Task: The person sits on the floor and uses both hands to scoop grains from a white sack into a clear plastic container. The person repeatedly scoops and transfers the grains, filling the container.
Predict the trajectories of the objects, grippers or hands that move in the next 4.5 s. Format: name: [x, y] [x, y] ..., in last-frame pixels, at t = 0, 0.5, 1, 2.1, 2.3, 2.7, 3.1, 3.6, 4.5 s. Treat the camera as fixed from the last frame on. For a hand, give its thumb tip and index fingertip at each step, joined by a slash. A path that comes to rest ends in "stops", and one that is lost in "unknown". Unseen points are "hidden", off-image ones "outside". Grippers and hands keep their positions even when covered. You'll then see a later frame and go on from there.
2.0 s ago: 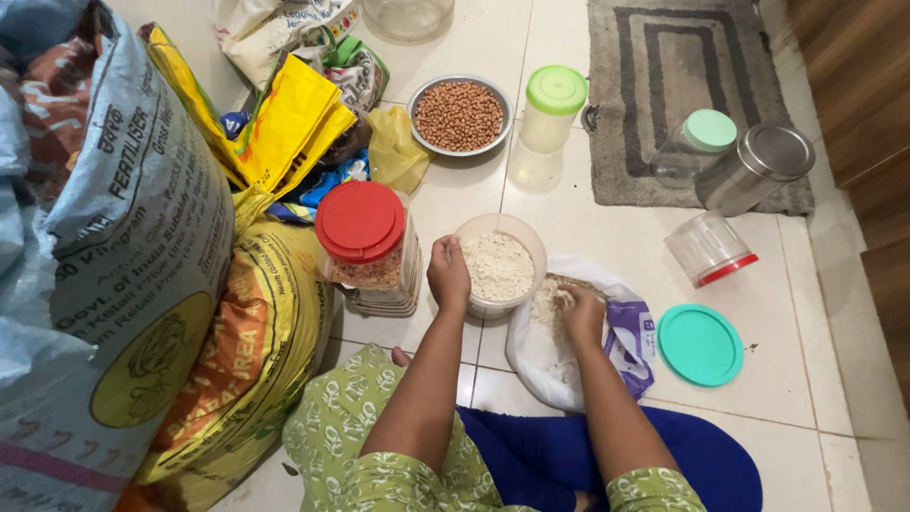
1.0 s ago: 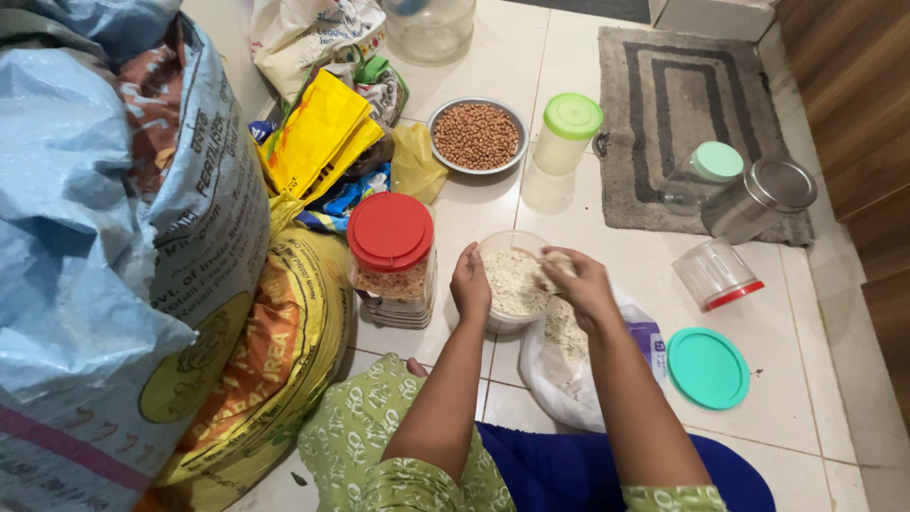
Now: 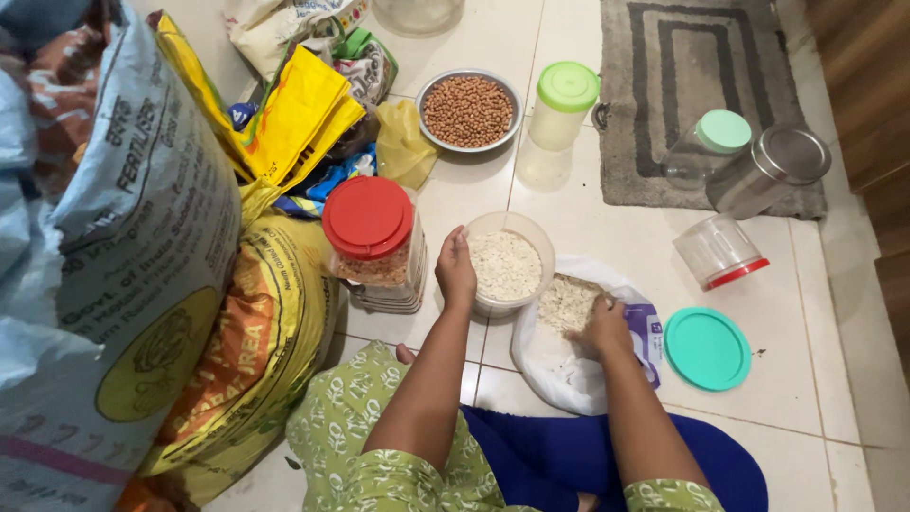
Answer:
right hand: [571, 337]/[601, 299] [552, 304]/[565, 271] [541, 319]/[545, 288] [587, 284]/[576, 290] [596, 270]/[585, 276] [541, 225]/[528, 227] [554, 238]/[549, 228] [564, 314]/[579, 297] [567, 308]/[556, 291]

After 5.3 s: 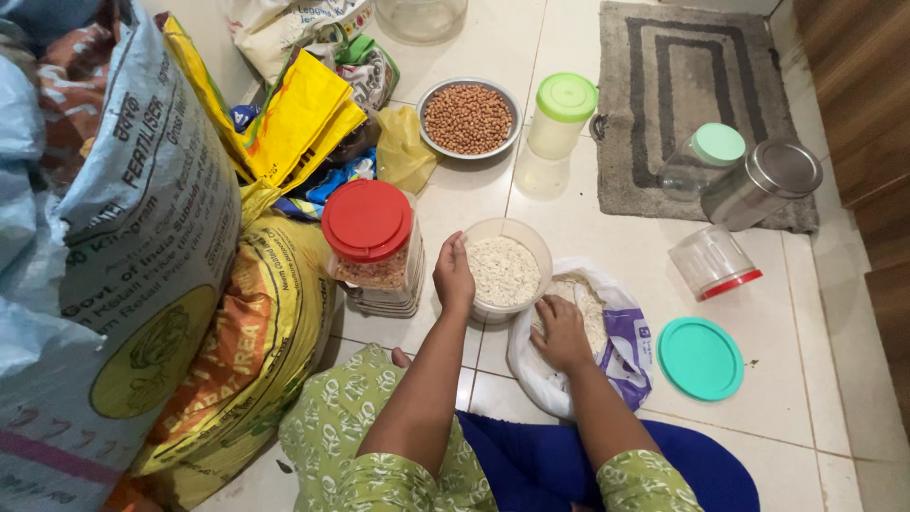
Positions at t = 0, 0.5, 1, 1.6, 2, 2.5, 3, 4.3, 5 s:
right hand: [533, 331]/[540, 302] [553, 300]/[562, 293] [588, 278]/[574, 284] [518, 228]/[513, 222] [484, 291]/[473, 267] [519, 280]/[513, 274] [590, 305]/[589, 295] [531, 326]/[535, 296] [549, 293]/[560, 289]

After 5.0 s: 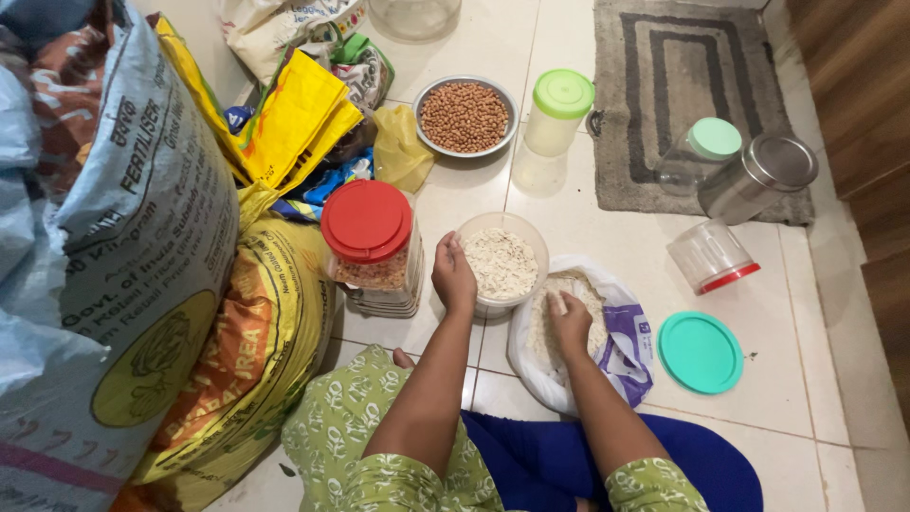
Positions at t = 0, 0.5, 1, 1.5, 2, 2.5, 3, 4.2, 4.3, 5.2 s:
white plastic sack with purple print: [579, 336] [579, 336] [579, 336] [579, 336] [580, 336] [585, 338] [588, 332] [597, 322] [600, 314] [585, 340]
round clear plastic container: [500, 263] [503, 262] [499, 259] [498, 259] [484, 253] stops
left hand: [453, 241]/[454, 234] [455, 239]/[456, 232] [453, 239]/[454, 231] [451, 237]/[453, 229] [442, 245]/[428, 239] [552, 318]/[537, 286] [554, 299]/[554, 290] [533, 311]/[535, 279] [538, 309]/[538, 279] [558, 324]/[552, 276]
right hand: [550, 291]/[561, 286] [573, 294]/[564, 297] [558, 224]/[544, 225] [528, 239]/[523, 226] [605, 331]/[609, 324] [611, 326]/[614, 321] [617, 313]/[639, 291] [603, 351]/[589, 344] [620, 326]/[610, 318] [624, 300]/[637, 290]

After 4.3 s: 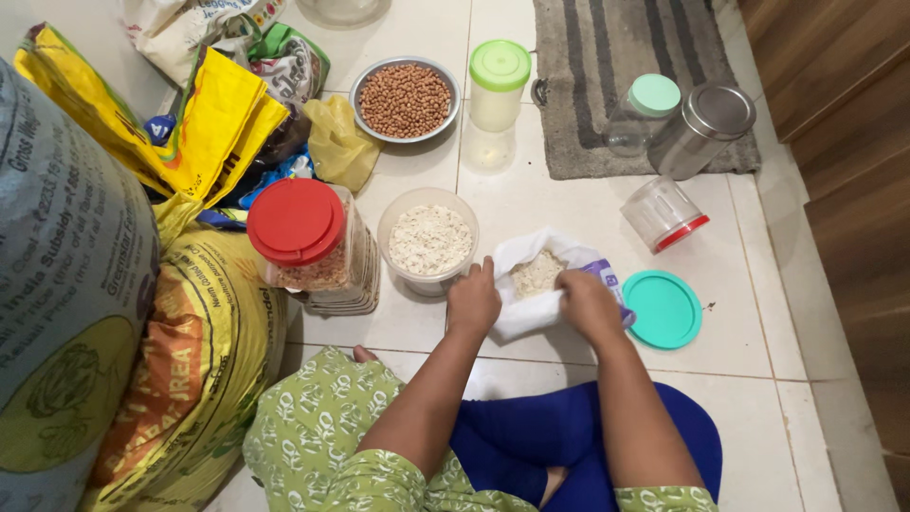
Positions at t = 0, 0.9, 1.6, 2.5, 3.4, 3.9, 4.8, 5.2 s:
white plastic sack with purple print: [550, 286] [542, 312] [546, 317] [547, 303] [543, 303] [545, 294] stops
left hand: [488, 289]/[485, 259] [510, 301]/[499, 254] [509, 297]/[491, 251] [521, 242]/[520, 239] [532, 269]/[521, 253] [516, 250]/[513, 243] [525, 281]/[517, 266] [526, 276]/[527, 260]
right hand: [568, 296]/[558, 288] [574, 268]/[587, 257] [578, 281]/[575, 272] [556, 279]/[544, 252] [544, 269]/[556, 263] [543, 277]/[551, 268] [544, 272]/[545, 264] [547, 270]/[545, 265]

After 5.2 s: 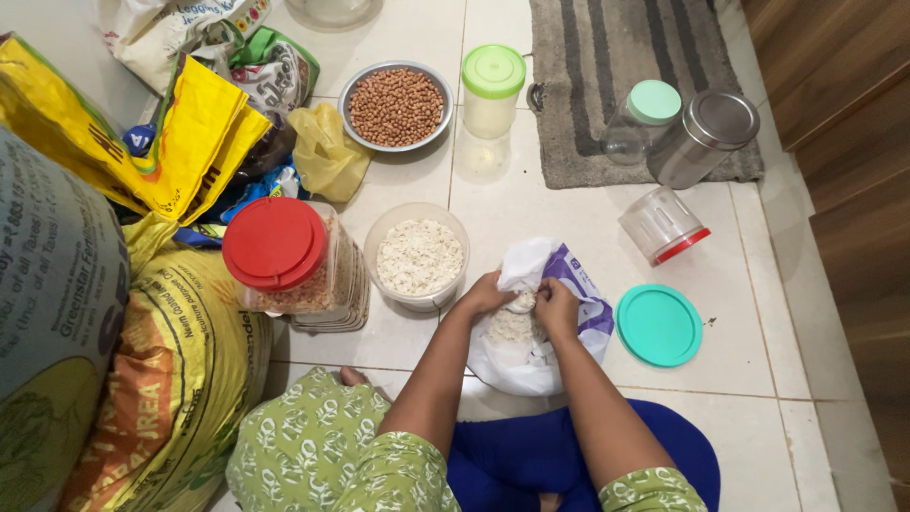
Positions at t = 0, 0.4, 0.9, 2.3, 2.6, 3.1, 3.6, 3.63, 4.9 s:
left hand: [520, 297]/[521, 279] [513, 312]/[511, 274] [493, 288]/[502, 267] [517, 286]/[514, 275] [506, 276]/[506, 265] [513, 275]/[510, 264] [505, 290]/[488, 257] [504, 293]/[488, 257] [482, 335]/[464, 300]
right hand: [541, 291]/[539, 286] [538, 301]/[540, 284] [538, 298]/[538, 282] [528, 297]/[532, 283] [526, 312]/[521, 294] [521, 304]/[523, 283] [528, 284]/[532, 265] [525, 285]/[528, 263] [561, 298]/[569, 269]

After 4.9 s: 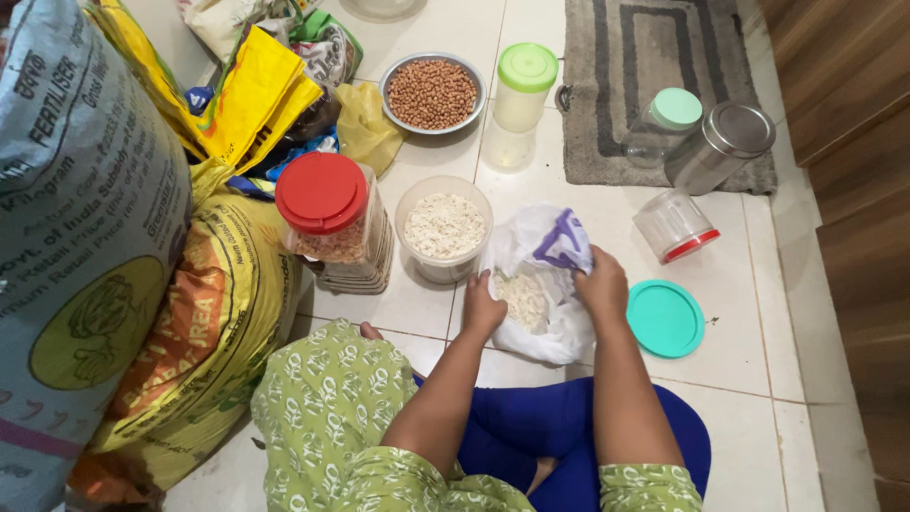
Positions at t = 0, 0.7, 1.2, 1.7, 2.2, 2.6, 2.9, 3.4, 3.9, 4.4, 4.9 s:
white plastic sack with purple print: [539, 284] [547, 284] [553, 296] [553, 289] stops
round clear plastic container: [444, 228] [444, 228] [444, 228] [444, 228] [444, 228] [444, 228] [444, 228] [453, 229] [461, 243] stops
left hand: [501, 302]/[487, 270] [508, 316]/[489, 284] [504, 317]/[501, 291] [496, 308]/[498, 273] [502, 293]/[503, 272] [446, 255]/[434, 215] [448, 242]/[420, 201] [429, 245]/[403, 203] [428, 257]/[408, 205] [403, 211]/[409, 206] [416, 211]/[416, 205]
right hand: [579, 270]/[589, 244] [544, 325]/[535, 315] [533, 321]/[541, 309] [536, 249]/[541, 242] [531, 284]/[527, 278] [526, 279]/[512, 263] [504, 276]/[504, 261] [495, 281]/[499, 278] [536, 249]/[527, 259] [554, 219]/[543, 227] [448, 207]/[444, 208]

